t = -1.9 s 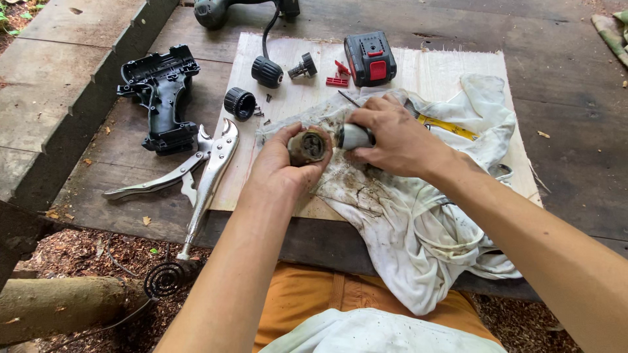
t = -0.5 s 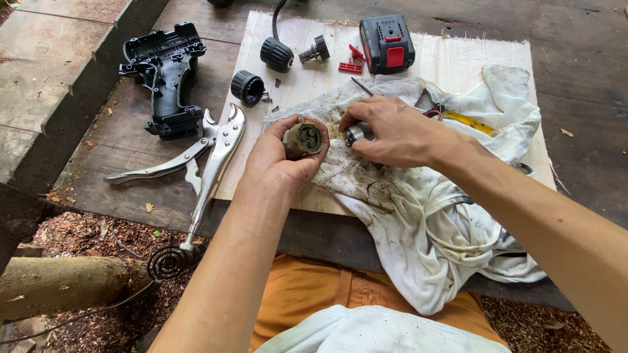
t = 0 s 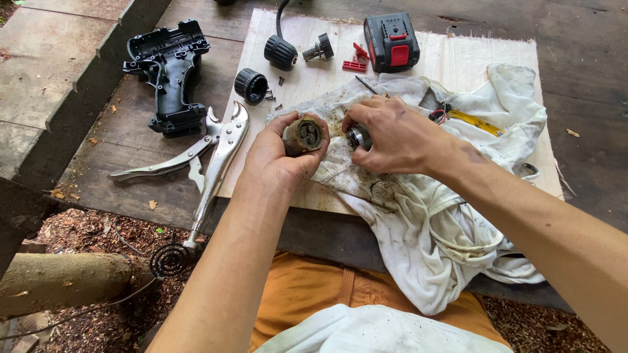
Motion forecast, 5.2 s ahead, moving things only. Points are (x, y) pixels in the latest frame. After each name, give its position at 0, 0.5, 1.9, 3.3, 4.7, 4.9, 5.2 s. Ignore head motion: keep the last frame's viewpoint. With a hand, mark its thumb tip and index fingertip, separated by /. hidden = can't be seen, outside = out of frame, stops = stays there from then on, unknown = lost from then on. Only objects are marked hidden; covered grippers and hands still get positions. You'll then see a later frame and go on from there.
greasy cylindrical drill gearbox: (303, 136) (303, 138) (304, 138) (318, 127) (329, 117) stops
silver drill motor with wired trigger: (359, 136) (371, 127) (381, 123) hidden hidden hidden hidden
round metal gearbox washer plate: hidden (359, 128) (364, 123) (342, 120) (346, 112) stops
left hand: (293, 113)/(301, 115) (296, 113)/(301, 114) (296, 113)/(302, 115) (312, 107)/(320, 103) (312, 95)/(322, 96) stops
right hand: (361, 153)/(356, 129) (373, 140)/(371, 119) (367, 135)/(364, 109) (339, 139)/(344, 111) (345, 130)/(355, 113) (349, 125)/(352, 105) (353, 121)/(353, 105)

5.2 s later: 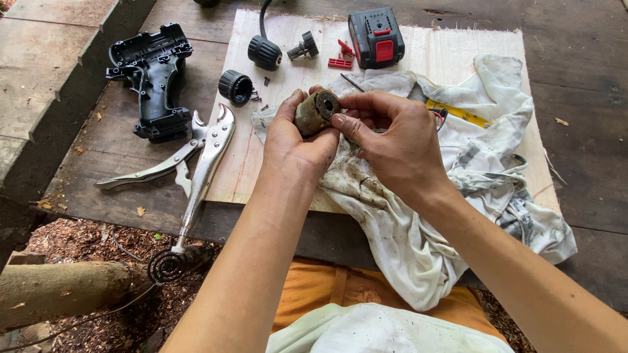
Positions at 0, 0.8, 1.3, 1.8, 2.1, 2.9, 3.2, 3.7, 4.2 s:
greasy cylindrical drill gearbox: (316, 112) (317, 109) (316, 111) (313, 109) (313, 109) (315, 112) (312, 106) (324, 95) (328, 99)
round metal gearbox washer plate: (328, 105) (329, 103) (328, 106) (327, 106) (328, 105) (329, 108) (323, 99) (333, 86) (333, 93)
left hand: (297, 94)/(307, 90) (298, 88)/(305, 86) (297, 89)/(305, 87) (293, 82)/(304, 85) (295, 84)/(304, 85) (297, 86)/(305, 87) (291, 83)/(308, 81) (300, 88)/(329, 80) (300, 89)/(336, 87)
right hand: (337, 118)/(336, 102) (344, 108)/(340, 101) (343, 109)/(341, 100) (333, 112)/(327, 110) (334, 114)/(331, 113) (333, 110)/(331, 116) (338, 118)/(337, 105) (341, 105)/(345, 89) (343, 103)/(350, 94)

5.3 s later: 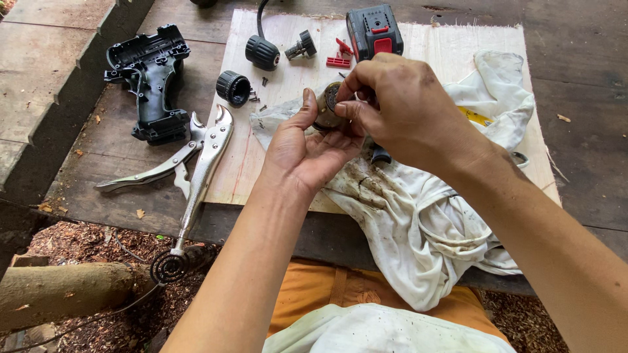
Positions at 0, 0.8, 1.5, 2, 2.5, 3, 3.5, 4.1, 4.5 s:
greasy cylindrical drill gearbox: (330, 105) (330, 114) (330, 101) (331, 94) (335, 94) stops
round metal gearbox washer plate: (334, 97) (336, 103) (339, 91) (337, 83) (340, 89) (345, 92) (340, 90) (341, 80) (345, 85)
left hand: (305, 92)/(339, 103) (305, 102)/(340, 108) (302, 94)/(331, 98) (295, 91)/(329, 91) (299, 92)/(334, 88) stops
right hand: (346, 103)/(350, 99) (345, 108)/(345, 104) (345, 98)/(343, 93) (359, 87)/(361, 75) (368, 78)/(365, 79) (368, 76)/(362, 78) (374, 85)/(372, 83) (365, 93)/(363, 78) (363, 90)/(358, 74)

